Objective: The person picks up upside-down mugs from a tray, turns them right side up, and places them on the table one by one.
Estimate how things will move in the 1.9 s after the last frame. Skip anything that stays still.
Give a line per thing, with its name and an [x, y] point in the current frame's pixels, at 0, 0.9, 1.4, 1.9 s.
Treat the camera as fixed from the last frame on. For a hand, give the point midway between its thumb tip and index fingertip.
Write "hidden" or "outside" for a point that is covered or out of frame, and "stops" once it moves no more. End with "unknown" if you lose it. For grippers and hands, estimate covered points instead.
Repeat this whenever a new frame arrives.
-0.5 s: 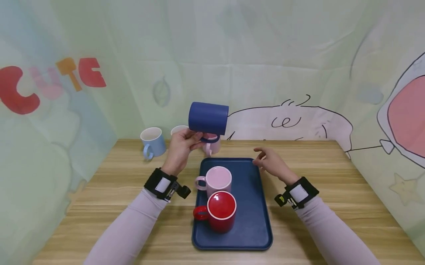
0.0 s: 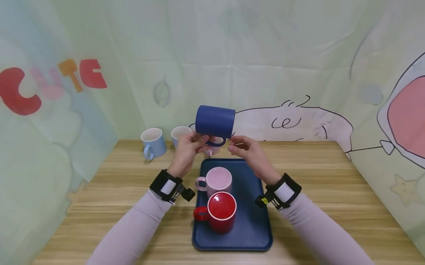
left hand: [201, 134] [207, 140] [207, 142] unknown

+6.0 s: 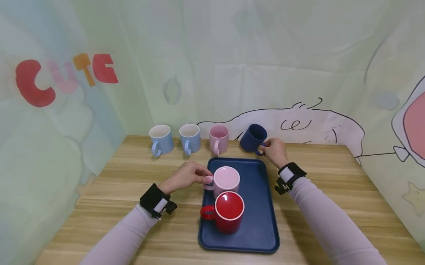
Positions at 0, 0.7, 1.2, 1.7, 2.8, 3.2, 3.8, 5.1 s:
pink mug: [226, 182] [226, 182] [226, 182] [226, 182] [226, 182] [226, 182] [229, 182] [229, 166]
left hand: [206, 178] [205, 178] [205, 179] [205, 179] [206, 182] [206, 180] [209, 181] [208, 162]
right hand: [253, 148] [247, 146] [242, 147] stops

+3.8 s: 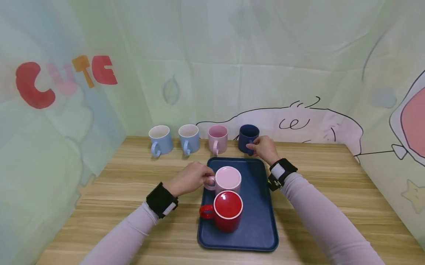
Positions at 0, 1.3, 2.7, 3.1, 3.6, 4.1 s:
pink mug: [228, 181] [228, 166] [226, 142] [226, 137] [226, 133] [227, 130]
left hand: [208, 180] [206, 162] [203, 146] [202, 142] [204, 139] [205, 137]
right hand: [240, 146] [241, 146] [241, 139] [240, 140] [229, 145] [220, 151]

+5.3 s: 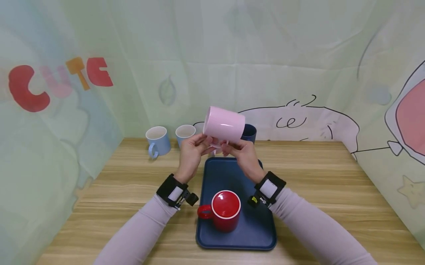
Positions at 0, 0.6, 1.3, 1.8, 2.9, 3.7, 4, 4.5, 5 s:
pink mug: [224, 124] [218, 124] [216, 124] [216, 125] [232, 119] [255, 113] [262, 113] [269, 115] [274, 118]
left hand: [204, 135] [206, 141] [208, 143] [208, 145] [206, 159] [202, 178] [198, 192] [200, 204] [199, 208]
right hand: [216, 143] [219, 139] [222, 138] [223, 139] [237, 133] [257, 127] [262, 126] [268, 128] [273, 130]

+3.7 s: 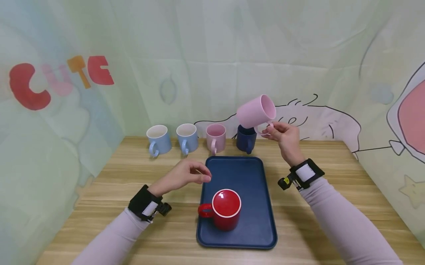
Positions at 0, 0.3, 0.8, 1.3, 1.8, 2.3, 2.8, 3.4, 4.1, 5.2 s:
pink mug: [256, 112] [263, 112] [270, 114] [275, 117] [280, 122] [284, 128] [284, 134] [278, 138] stops
left hand: [203, 177] [199, 190] [201, 203] [200, 207] stops
right hand: [258, 127] [264, 126] [269, 127] [274, 129] [278, 133] [281, 139] [281, 142] [275, 144] [270, 144] [271, 144]

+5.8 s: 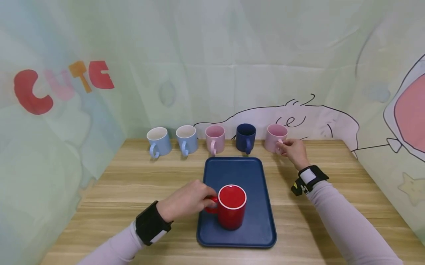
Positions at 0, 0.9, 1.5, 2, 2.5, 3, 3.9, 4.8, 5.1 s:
red mug: [232, 207] [237, 180] [235, 163] [235, 154] [234, 146] [232, 137] [235, 127] [238, 123] [239, 125]
left hand: [210, 202] [213, 178] [212, 164] [212, 157] [211, 152] [210, 145] [216, 138] [219, 136] [221, 139]
right hand: [269, 144] [269, 143] [272, 142] [275, 136] [268, 132] [254, 134] [237, 142] [232, 138] [233, 139]

